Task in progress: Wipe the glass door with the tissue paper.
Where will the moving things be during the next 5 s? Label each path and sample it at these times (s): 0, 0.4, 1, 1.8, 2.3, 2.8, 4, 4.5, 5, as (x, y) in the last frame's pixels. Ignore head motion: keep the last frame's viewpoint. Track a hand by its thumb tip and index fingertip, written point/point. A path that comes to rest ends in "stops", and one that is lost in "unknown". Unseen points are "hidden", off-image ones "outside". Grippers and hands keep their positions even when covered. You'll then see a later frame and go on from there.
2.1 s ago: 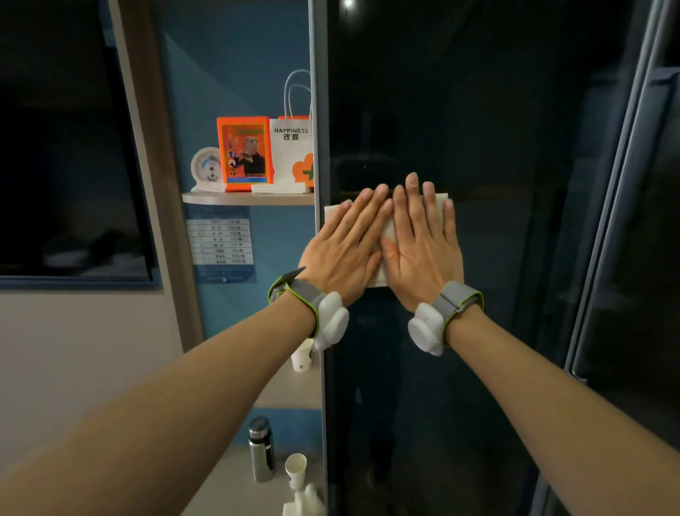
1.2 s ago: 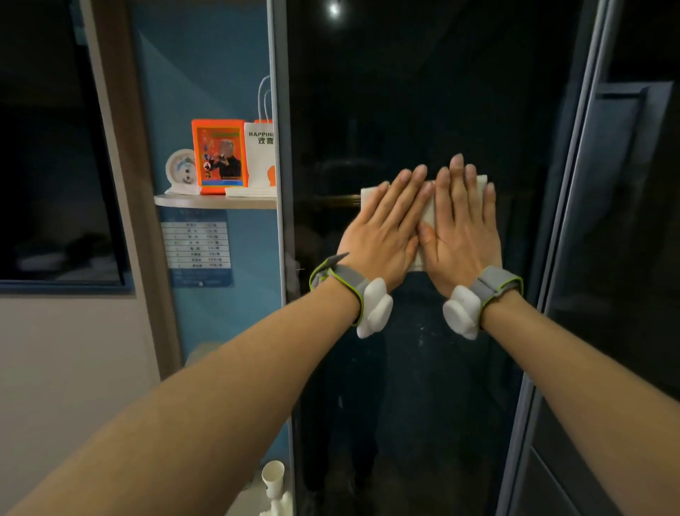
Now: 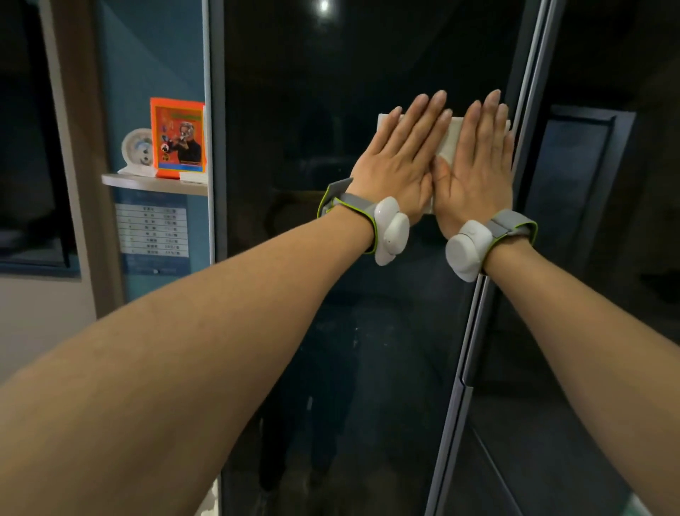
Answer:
folded white tissue paper: (441, 162) (432, 225) (423, 299) (288, 322) (275, 236) (275, 239) (271, 394) (299, 352) (326, 318)
left hand: (433, 158)/(442, 103) (423, 225)/(432, 177) (413, 304)/(419, 260) (285, 325)/(277, 285) (267, 246)/(265, 188) (268, 248)/(262, 195) (270, 403)/(260, 361) (297, 361)/(284, 317) (320, 322)/(325, 279)
right hand: (437, 150)/(479, 102) (425, 217)/(461, 173) (416, 291)/(453, 254) (288, 316)/(310, 276) (271, 232)/(306, 185) (270, 238)/(287, 184) (272, 396)/(281, 353) (294, 353)/(311, 308) (321, 311)/(341, 269)

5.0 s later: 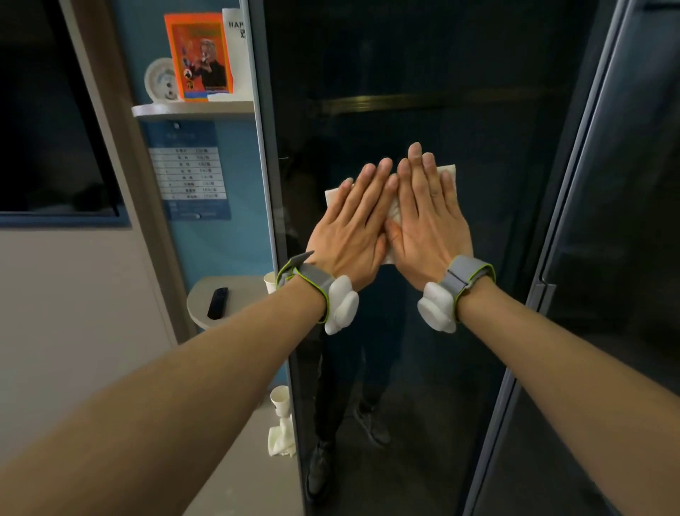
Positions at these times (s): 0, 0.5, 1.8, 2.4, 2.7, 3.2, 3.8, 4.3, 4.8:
folded white tissue paper: (391, 217) (403, 257) (490, 200) (483, 254) (468, 296) (457, 335) (345, 350) (365, 254) (372, 250)
left hand: (384, 224)/(387, 174) (397, 268)/(400, 223) (484, 207)/(496, 148) (477, 260)/(494, 212) (459, 305)/(477, 262) (445, 346)/(460, 305) (340, 361)/(339, 323) (356, 268)/(359, 215) (310, 229)/(318, 205)
right hand: (385, 211)/(408, 157) (396, 255)/(418, 207) (481, 194)/(522, 135) (476, 249)/(511, 205) (459, 293)/(491, 254) (449, 328)/(481, 297) (340, 348)/(356, 312) (357, 251)/(386, 204) (429, 217)/(431, 203)

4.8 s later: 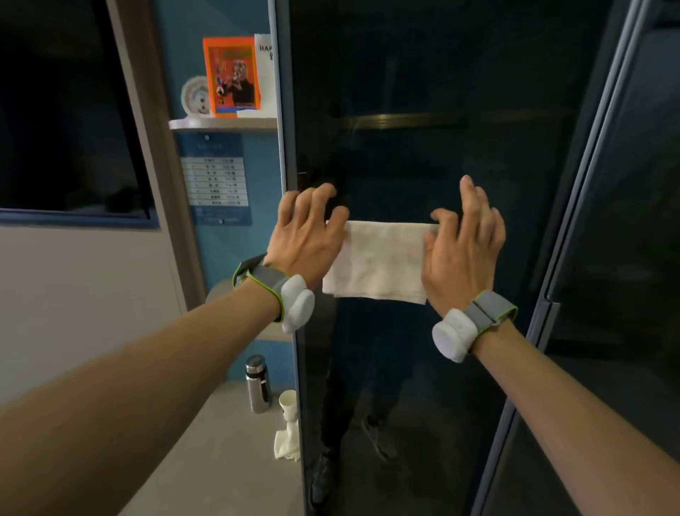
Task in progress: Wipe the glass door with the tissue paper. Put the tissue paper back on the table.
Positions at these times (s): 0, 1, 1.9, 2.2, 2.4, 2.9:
folded white tissue paper: (379, 261) (628, 331) outside outside outside outside
left hand: (323, 239)/(331, 217) (541, 277)/(550, 272) outside outside outside outside
right hand: (435, 232)/(437, 219) outside outside outside outside outside

